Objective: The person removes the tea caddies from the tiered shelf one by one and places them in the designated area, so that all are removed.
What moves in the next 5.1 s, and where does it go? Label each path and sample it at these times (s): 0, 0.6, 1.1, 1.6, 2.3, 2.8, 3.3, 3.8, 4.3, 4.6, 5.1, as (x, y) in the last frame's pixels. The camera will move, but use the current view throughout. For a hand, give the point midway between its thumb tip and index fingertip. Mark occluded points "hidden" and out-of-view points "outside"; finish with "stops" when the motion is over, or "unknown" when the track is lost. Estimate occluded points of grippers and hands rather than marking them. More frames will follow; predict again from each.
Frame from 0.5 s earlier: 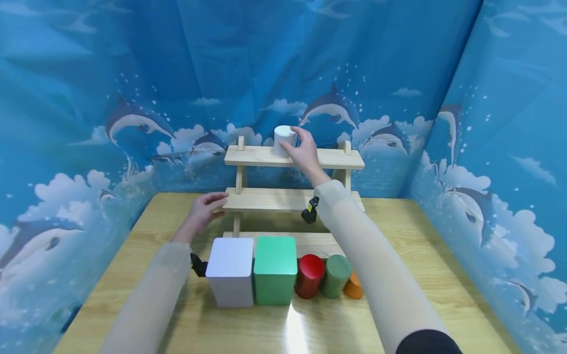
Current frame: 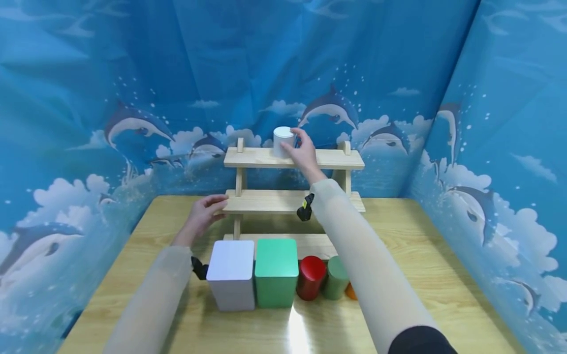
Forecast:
white cylindrical tea caddy: (283, 142) (283, 143) (282, 144) (285, 147) (291, 160) (299, 165) (309, 177) (316, 189) (327, 200) (336, 208) (355, 222)
right hand: (286, 135) (284, 136) (282, 138) (285, 141) (294, 155) (303, 160) (313, 175) (321, 190) (333, 203) (343, 211) (363, 227)

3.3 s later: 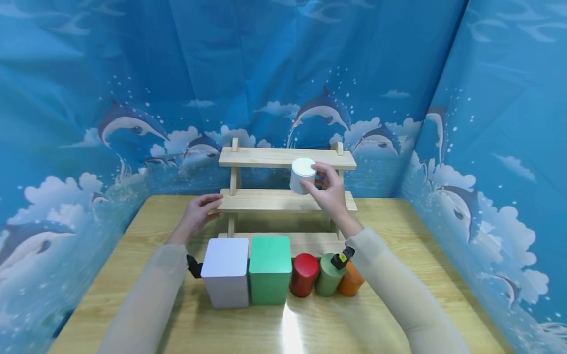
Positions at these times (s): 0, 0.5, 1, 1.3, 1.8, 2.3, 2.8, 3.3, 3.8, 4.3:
white cylindrical tea caddy: (303, 176) (310, 187) (320, 198) (329, 205) (347, 219) (367, 234) (383, 252) (383, 266) (380, 276) (376, 282)
right hand: (307, 174) (314, 189) (326, 201) (336, 209) (355, 224) (376, 239) (392, 259) (392, 274) (387, 283) (384, 288)

